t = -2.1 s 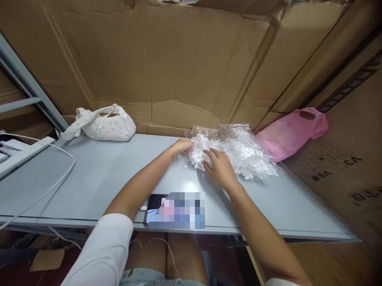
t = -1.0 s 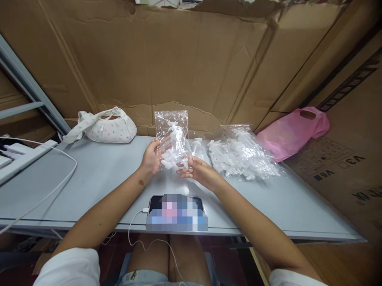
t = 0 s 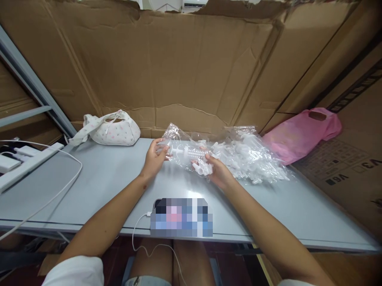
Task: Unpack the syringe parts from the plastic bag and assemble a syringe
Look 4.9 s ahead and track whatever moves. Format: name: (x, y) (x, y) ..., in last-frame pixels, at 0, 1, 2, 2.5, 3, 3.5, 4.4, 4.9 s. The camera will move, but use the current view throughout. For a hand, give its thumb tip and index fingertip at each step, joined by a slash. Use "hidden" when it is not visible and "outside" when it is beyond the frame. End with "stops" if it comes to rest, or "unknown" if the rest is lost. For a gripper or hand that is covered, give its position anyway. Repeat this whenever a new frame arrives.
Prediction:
clear plastic bag: (184, 149) (186, 154) (185, 163) (183, 160) (200, 146) (193, 147) (189, 157) (200, 138)
clear syringe with white plunger: (185, 152) (192, 156) (193, 162) (188, 155) (145, 134) (153, 148) (155, 151) (157, 154)
bunch of small white nozzles: (202, 167) (207, 168) (207, 173) (205, 170) (211, 160) (210, 161) (208, 166) (205, 158)
left hand: (168, 147)/(164, 140) (164, 148)/(164, 140) (172, 172)/(182, 158) (169, 158)/(173, 151) (136, 138)/(138, 133) (146, 156)/(150, 144) (168, 154)/(166, 156) (169, 151)/(165, 154)
right hand: (204, 154)/(200, 150) (207, 158)/(204, 147) (208, 161)/(201, 150) (204, 160)/(200, 153) (218, 148)/(217, 144) (216, 150)/(213, 146) (211, 154)/(205, 150) (231, 156)/(210, 138)

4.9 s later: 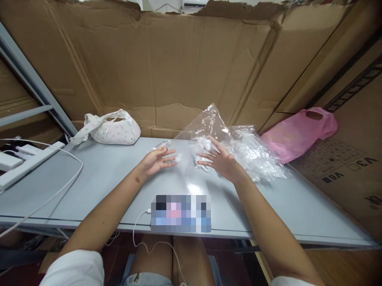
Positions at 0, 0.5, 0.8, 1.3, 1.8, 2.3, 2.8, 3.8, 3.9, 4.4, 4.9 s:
clear plastic bag: (200, 137) (201, 140) (202, 151) (209, 134) (198, 135) (250, 133) (260, 139) (215, 128) (209, 126) (184, 123) (182, 133)
bunch of small white nozzles: (204, 156) (179, 161) (178, 165) (180, 169) (178, 170) (184, 173) (185, 180) (183, 186) stops
left hand: (169, 149)/(165, 152) (172, 155)/(172, 153) (171, 163)/(172, 155) (186, 173)/(183, 165) (184, 168)/(183, 168) (187, 175)/(187, 163) (188, 180)/(193, 176) (182, 160)/(179, 148) (181, 159)/(179, 150) (174, 153)/(170, 154) (180, 161)/(176, 160)
right hand: (230, 154)/(209, 137) (205, 161)/(201, 142) (195, 179)/(200, 144) (192, 162)/(196, 149) (185, 178)/(191, 150) (205, 152)/(198, 147) (211, 150)/(211, 140) (197, 160)/(190, 155) (198, 160)/(191, 155) (198, 171)/(191, 154) (197, 160)/(197, 162)

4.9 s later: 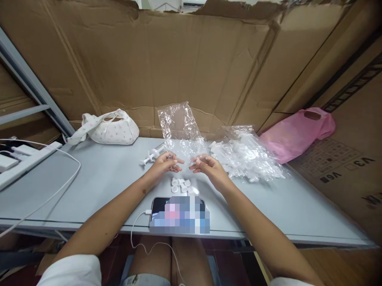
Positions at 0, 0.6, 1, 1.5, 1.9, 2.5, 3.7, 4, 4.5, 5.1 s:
clear plastic bag: (180, 133) (183, 128) (190, 126) (193, 128) (199, 133) (198, 135) (188, 167) (193, 172) (192, 193) (188, 203)
left hand: (179, 161)/(175, 160) (183, 163)/(174, 143) (182, 160)/(179, 147) (176, 153)/(179, 155) (179, 157)/(180, 153) (176, 153)/(175, 156) (173, 150)/(171, 155) (178, 157)/(175, 161) (174, 151)/(170, 154) (176, 154)/(171, 156)
right hand: (195, 160)/(196, 162) (196, 160)/(195, 159) (196, 160)/(198, 162) (199, 157)/(196, 159) (199, 158)/(198, 155) (199, 157)/(197, 156) (197, 159)/(198, 163) (203, 154)/(202, 159) (198, 158)/(198, 162) (198, 158)/(200, 163)

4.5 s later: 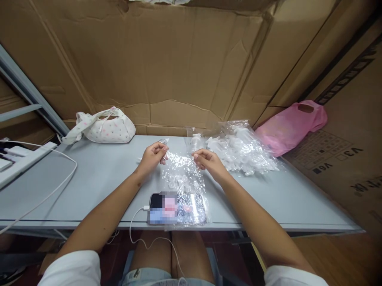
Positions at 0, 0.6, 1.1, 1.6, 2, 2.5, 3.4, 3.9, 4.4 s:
clear plastic bag: (183, 184) (180, 195) (175, 199) (177, 157) (175, 162) (127, 155) (138, 154) stops
clear syringe with white plunger: (141, 159) (141, 159) (141, 159) (141, 159) (141, 159) (141, 159) (160, 154) (189, 173) (202, 149)
left hand: (170, 147)/(167, 151) (172, 150)/(168, 152) (173, 153)/(171, 155) (172, 150)/(168, 152) (166, 146)/(164, 147) (119, 143)/(119, 141) (159, 150)/(160, 146) (185, 165)/(187, 166) (148, 160)/(149, 159)
right hand: (194, 154)/(194, 157) (194, 154)/(197, 159) (193, 155)/(195, 158) (199, 149)/(197, 150) (193, 155)/(193, 158) (195, 153)/(193, 156) (195, 156)/(191, 152) (187, 167)/(181, 154) (192, 156)/(196, 146)

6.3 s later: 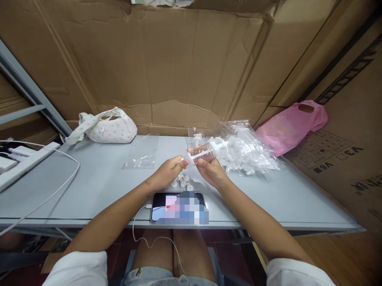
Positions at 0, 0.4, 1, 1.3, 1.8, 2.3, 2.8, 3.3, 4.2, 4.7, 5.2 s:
clear syringe with white plunger: (203, 152) (197, 156) (200, 170) (200, 158) (203, 157) (203, 155) (205, 153) (205, 154) (211, 152) (211, 151) (194, 160)
white syringe tip cap: (187, 159) (183, 164) (178, 171) (178, 160) (183, 160) (180, 157) (179, 154) (178, 155) (173, 168) (173, 169) hidden
left hand: (188, 160)/(182, 169) (177, 162)/(178, 155) (185, 176)/(181, 179) (187, 168)/(183, 161) (181, 156)/(176, 170) (182, 161)/(179, 159) (182, 158)/(180, 154) (182, 159)/(179, 154) (176, 169)/(176, 167) (175, 168)/(175, 170) (186, 167)/(183, 150)
right hand: (201, 159)/(196, 150) (195, 159)/(196, 148) (193, 184)/(194, 164) (197, 165)/(198, 152) (200, 161)/(200, 150) (200, 157)/(200, 147) (201, 157)/(199, 148) (200, 157)/(199, 148) (205, 153)/(206, 147) (204, 154)/(207, 146) (206, 155)/(196, 152)

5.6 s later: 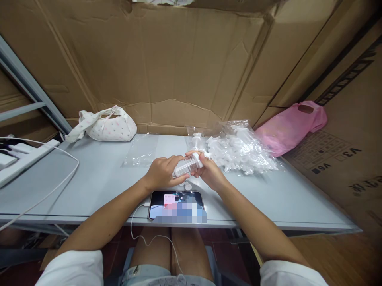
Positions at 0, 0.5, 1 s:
clear syringe with white plunger: (189, 164) (190, 162) (187, 145)
left hand: (187, 175)/(185, 159) (186, 172)/(185, 157) (173, 155)/(165, 142)
right hand: (200, 153)/(188, 155) (207, 149)/(189, 150) (216, 139)/(205, 144)

